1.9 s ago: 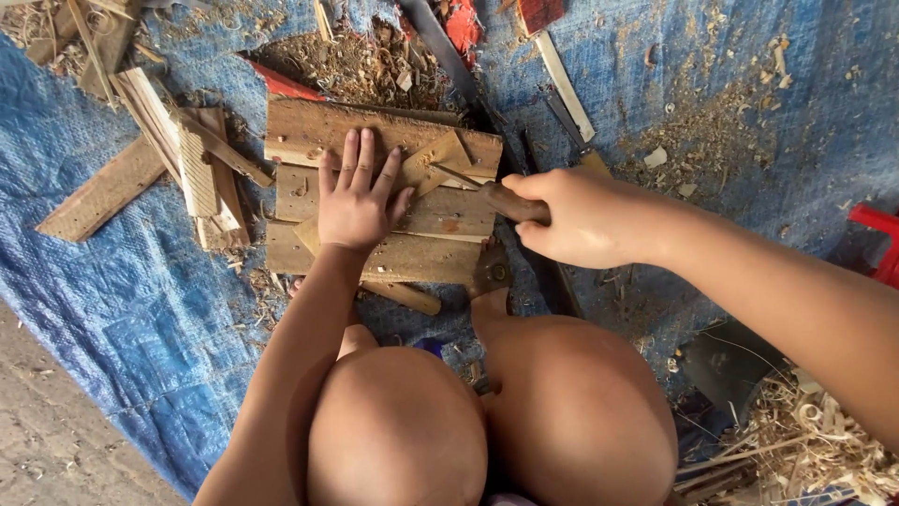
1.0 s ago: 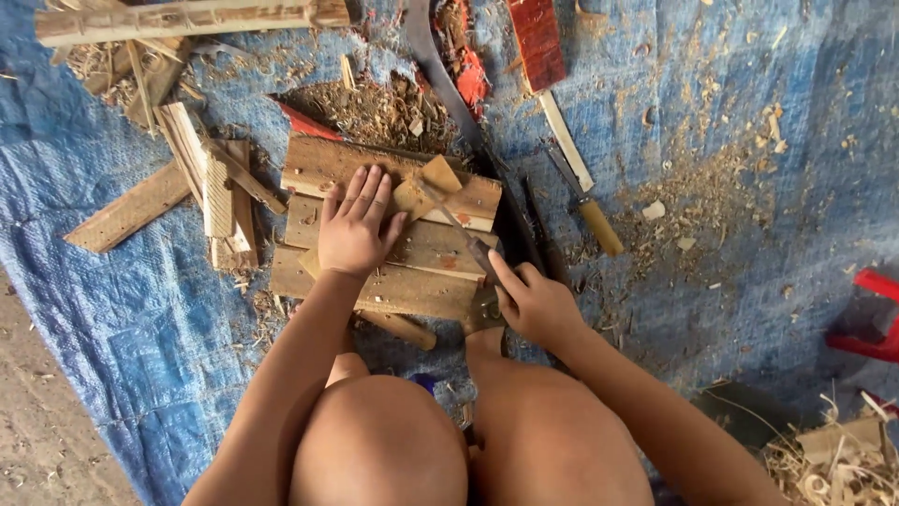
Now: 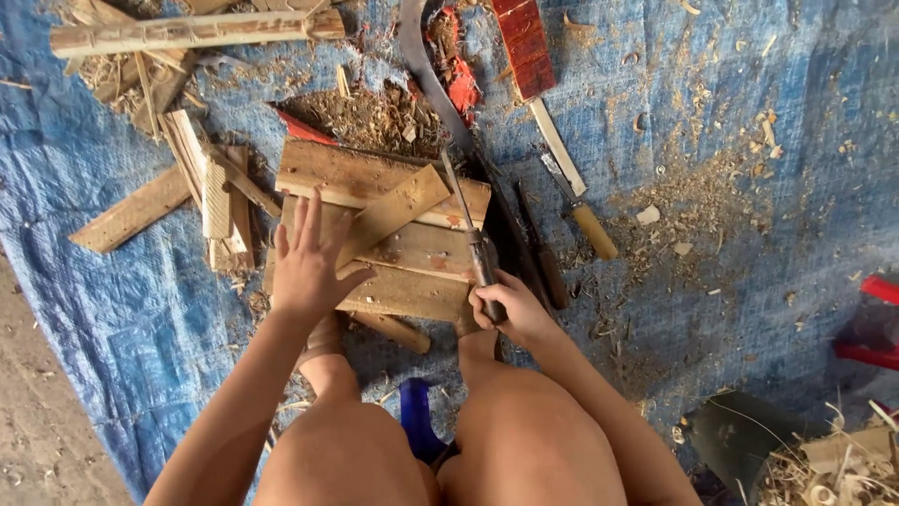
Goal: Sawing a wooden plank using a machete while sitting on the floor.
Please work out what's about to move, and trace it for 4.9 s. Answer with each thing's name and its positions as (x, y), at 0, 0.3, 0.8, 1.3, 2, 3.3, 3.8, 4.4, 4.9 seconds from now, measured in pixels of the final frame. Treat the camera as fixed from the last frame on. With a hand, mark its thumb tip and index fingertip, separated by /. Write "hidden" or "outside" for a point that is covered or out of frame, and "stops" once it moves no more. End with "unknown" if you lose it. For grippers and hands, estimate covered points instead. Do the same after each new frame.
thin light wooden slat: (377, 221) (371, 211) (353, 166) (347, 178) (352, 209) (395, 215) stops
wooden-handled awl: (475, 242) (477, 242) (483, 240) (502, 237) (484, 240) (493, 240) (474, 222) (469, 218) (464, 212)
left hand: (374, 273)/(348, 217) (337, 246)/(345, 215) (337, 207)/(338, 199) (334, 222)/(330, 216) (334, 241)/(330, 237) (411, 226)/(394, 179) stops
right hand: (476, 289)/(466, 275) (479, 288)/(469, 276) (485, 291)/(471, 278) (500, 288)/(482, 270) (488, 295)/(471, 276) (535, 270)/(536, 243) (523, 230)/(486, 212) (505, 230)/(503, 218) (516, 209)/(478, 189)

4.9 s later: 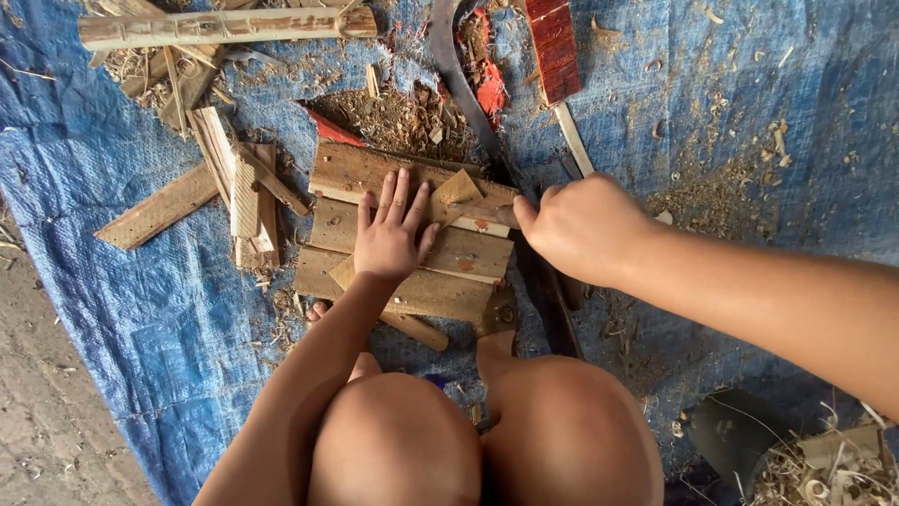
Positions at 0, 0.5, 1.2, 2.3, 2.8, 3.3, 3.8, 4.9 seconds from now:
wooden-handled awl: (503, 215) (505, 211) (501, 209) (489, 202) (506, 202) (491, 198) (506, 217) (484, 186)
right hand: (556, 214)/(517, 193) (560, 210)/(529, 193) (534, 220)/(536, 209) (524, 194)/(505, 187) (527, 209)/(542, 203) (525, 195)/(504, 190) (529, 234)/(549, 222) (506, 195)/(520, 190)

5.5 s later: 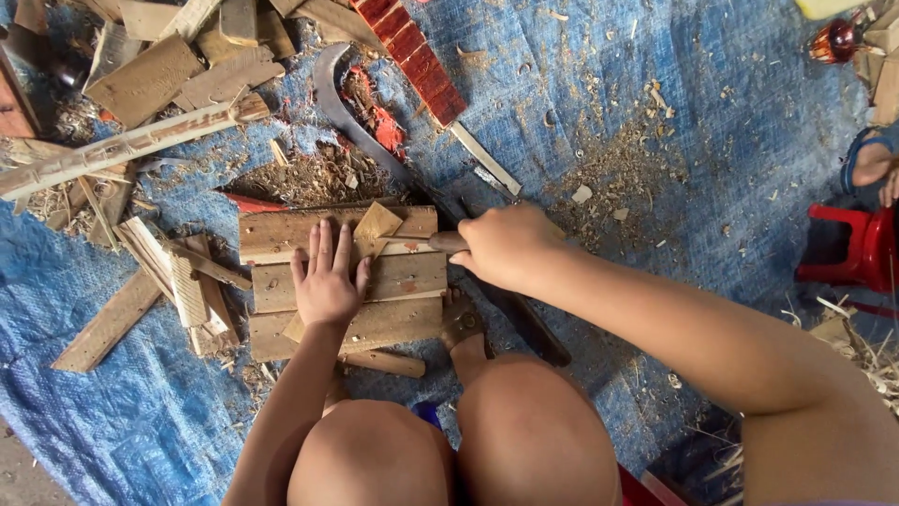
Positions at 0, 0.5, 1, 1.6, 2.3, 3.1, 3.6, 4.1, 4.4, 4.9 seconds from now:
wooden-handled awl: (440, 242) (437, 238) (428, 245) (431, 246) (416, 246) (404, 236) (410, 233) (406, 239) (414, 240) (389, 248)
right hand: (466, 259)/(480, 246) (471, 256)/(471, 226) (460, 243)/(441, 231) (467, 256)/(468, 235) (441, 242)/(431, 229) (433, 238)/(454, 242) (428, 232)/(463, 244) (424, 227)/(432, 225) (428, 242)/(458, 255) (411, 238)/(404, 232)

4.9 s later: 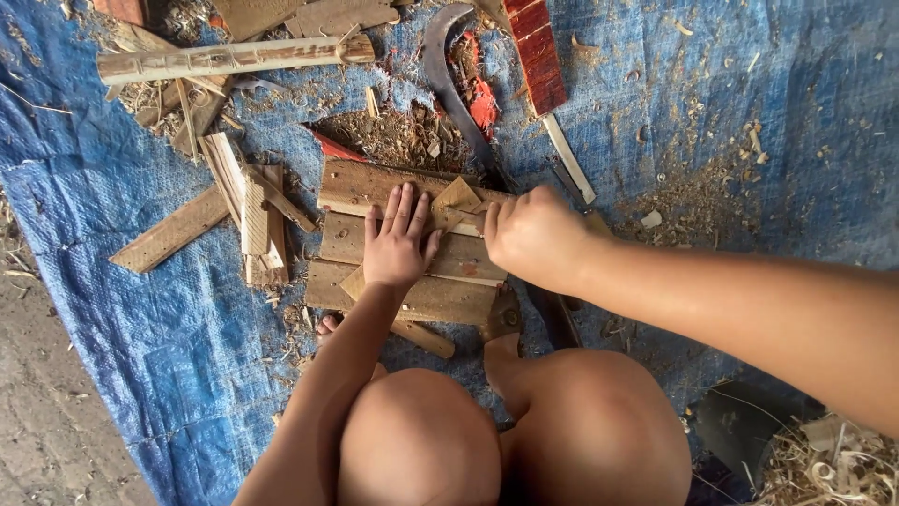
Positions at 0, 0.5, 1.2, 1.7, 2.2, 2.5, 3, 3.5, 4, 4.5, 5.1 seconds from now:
thin light wooden slat: (427, 225) (428, 226) (427, 222) (429, 223) (428, 225) (426, 223) (402, 192) (420, 223) stops
wooden-handled awl: (482, 219) (503, 213) (509, 213) (492, 204) (474, 195) (517, 218) (489, 202) (522, 222) (521, 214) (506, 217) (506, 214)
left hand: (438, 233)/(426, 194) (441, 233)/(427, 194) (439, 231)/(426, 191) (439, 233)/(425, 194) (439, 234)/(425, 195) (439, 232)/(425, 194) (416, 198)/(392, 165) (433, 236)/(429, 199) stops
right hand: (506, 215)/(501, 206) (528, 225)/(546, 217) (520, 224)/(541, 219) (471, 188)/(489, 190) (490, 189)/(516, 181) (538, 199)/(564, 231) (510, 197)/(532, 220) (560, 234)/(569, 214) (558, 226)/(559, 198) (541, 221)/(526, 200) (531, 207)/(526, 196)

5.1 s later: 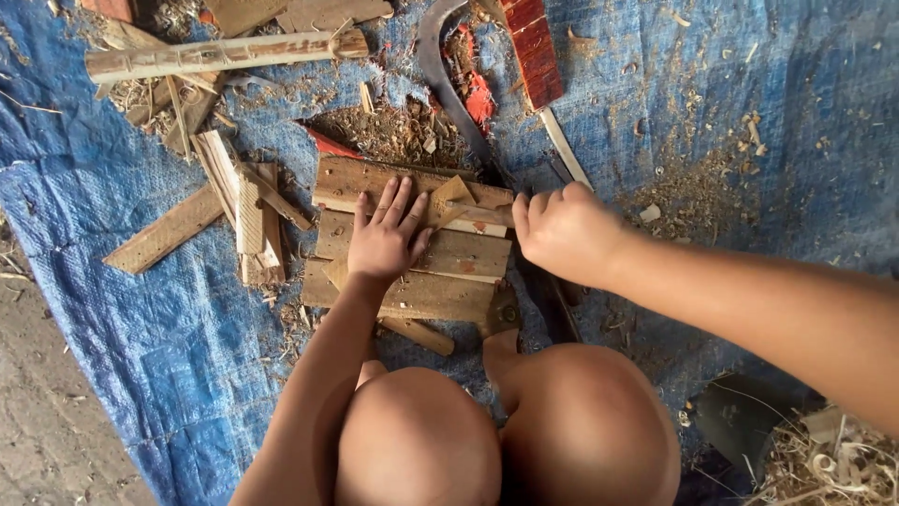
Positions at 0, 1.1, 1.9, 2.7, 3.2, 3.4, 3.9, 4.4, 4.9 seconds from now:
thin light wooden slat: (419, 221) (420, 220) (419, 215) (399, 220) (394, 214) (392, 213) (418, 238) (402, 253) (402, 253)
wooden-handled awl: (503, 216) (504, 207) (532, 250) (554, 285) (565, 263) (567, 260) (565, 259) (555, 254) (548, 239)
left hand: (430, 231)/(427, 194) (431, 227)/(428, 188) (418, 218)/(414, 189) (375, 191)/(367, 186) (389, 219)/(345, 205) (389, 225)/(356, 209) (375, 269)/(373, 257) (321, 302)/(321, 303) (262, 269)/(232, 272)
right hand: (528, 210)/(524, 198) (528, 211)/(556, 214) (556, 274)/(559, 249) (568, 310)/(567, 300) (575, 288)/(572, 288) (575, 283)/(576, 281) (575, 280)/(584, 279) (572, 275)/(582, 276) (558, 270)/(571, 264)

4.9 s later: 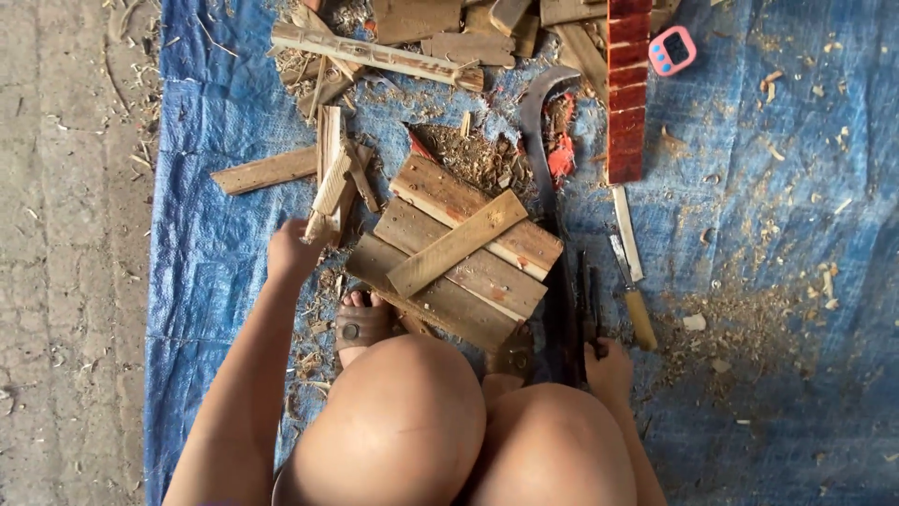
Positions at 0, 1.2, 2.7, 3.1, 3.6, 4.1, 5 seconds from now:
long hooked machete: (553, 228) (554, 234) (561, 226) (534, 240) (528, 233) (530, 227) (546, 241)
short brown wooden plank: (417, 18) (417, 18) (417, 18) (417, 18) (417, 28) (439, 70) (458, 214)
left hand: (332, 228)/(307, 224) (351, 231)/(328, 224) (373, 143)/(347, 148) (391, 70)/(375, 18) (393, 43)/(390, 19) (419, 71)/(417, 53) (432, 230)/(432, 223)
right hand: (589, 343)/(603, 344) (546, 313)/(575, 286) (545, 319)/(553, 314) (538, 329)/(546, 324) (531, 320)/(542, 322) (530, 313)/(540, 319) (533, 309)/(541, 325)

